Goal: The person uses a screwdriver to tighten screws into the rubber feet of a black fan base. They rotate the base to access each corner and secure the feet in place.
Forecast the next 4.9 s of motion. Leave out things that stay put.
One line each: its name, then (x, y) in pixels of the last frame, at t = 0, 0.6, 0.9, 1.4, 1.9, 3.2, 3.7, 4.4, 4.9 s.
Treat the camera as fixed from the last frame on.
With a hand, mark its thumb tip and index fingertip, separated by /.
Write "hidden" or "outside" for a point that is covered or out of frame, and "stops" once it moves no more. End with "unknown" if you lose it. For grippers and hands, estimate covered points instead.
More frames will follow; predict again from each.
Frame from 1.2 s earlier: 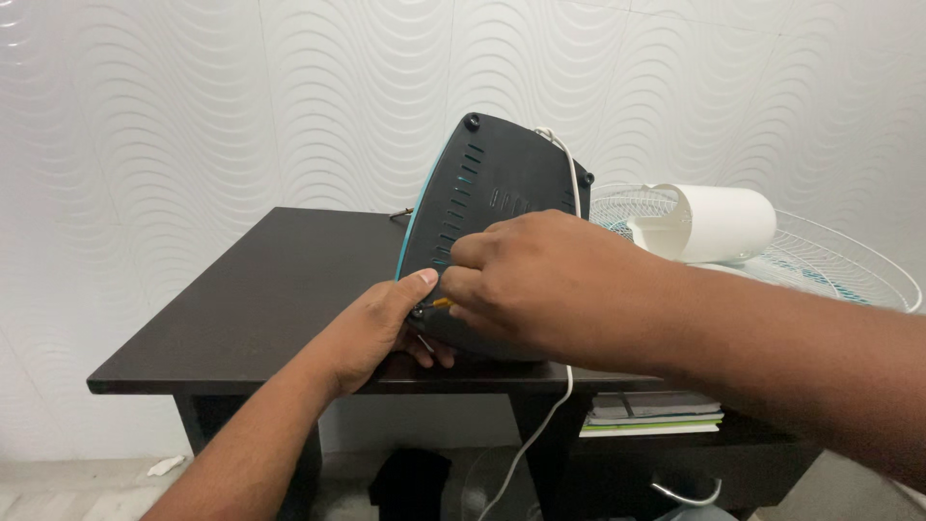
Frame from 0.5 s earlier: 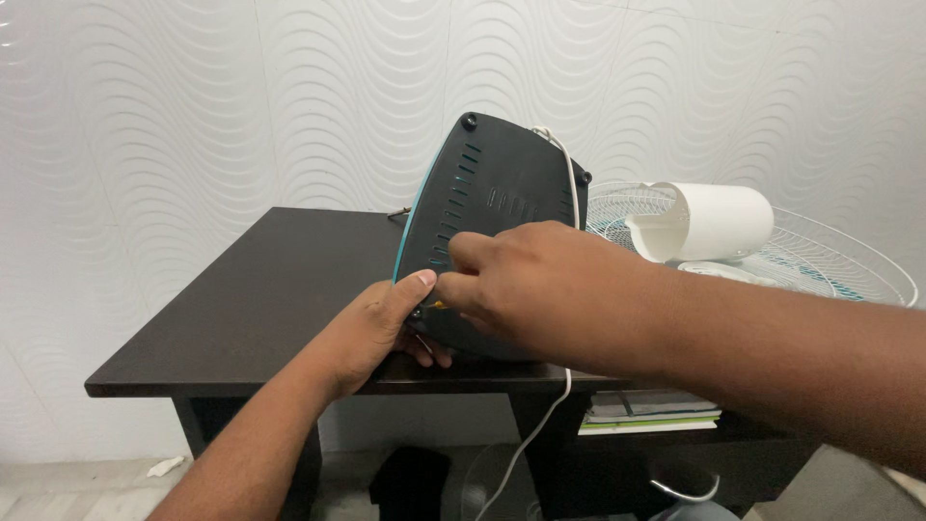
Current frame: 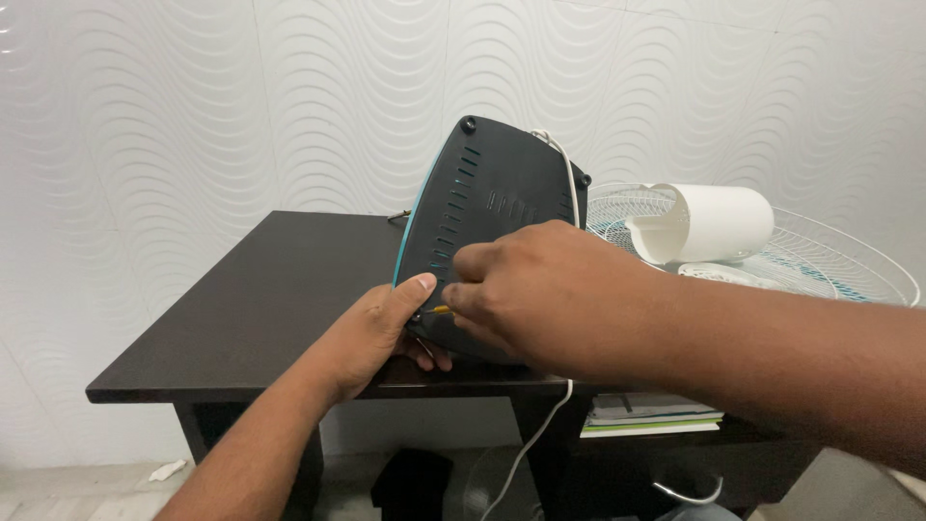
small yellow screwdriver: (443, 308) (469, 310) (464, 312) (457, 310) (438, 311) (436, 310) (434, 311) (447, 309) (448, 309)
right hand: (466, 329)/(462, 304) (476, 330)/(465, 303) (471, 333)/(458, 303) (467, 330)/(454, 297) (460, 329)/(444, 304) (444, 322)/(468, 310) (438, 305)/(472, 328) (442, 321)/(441, 304) (444, 324)/(448, 311)

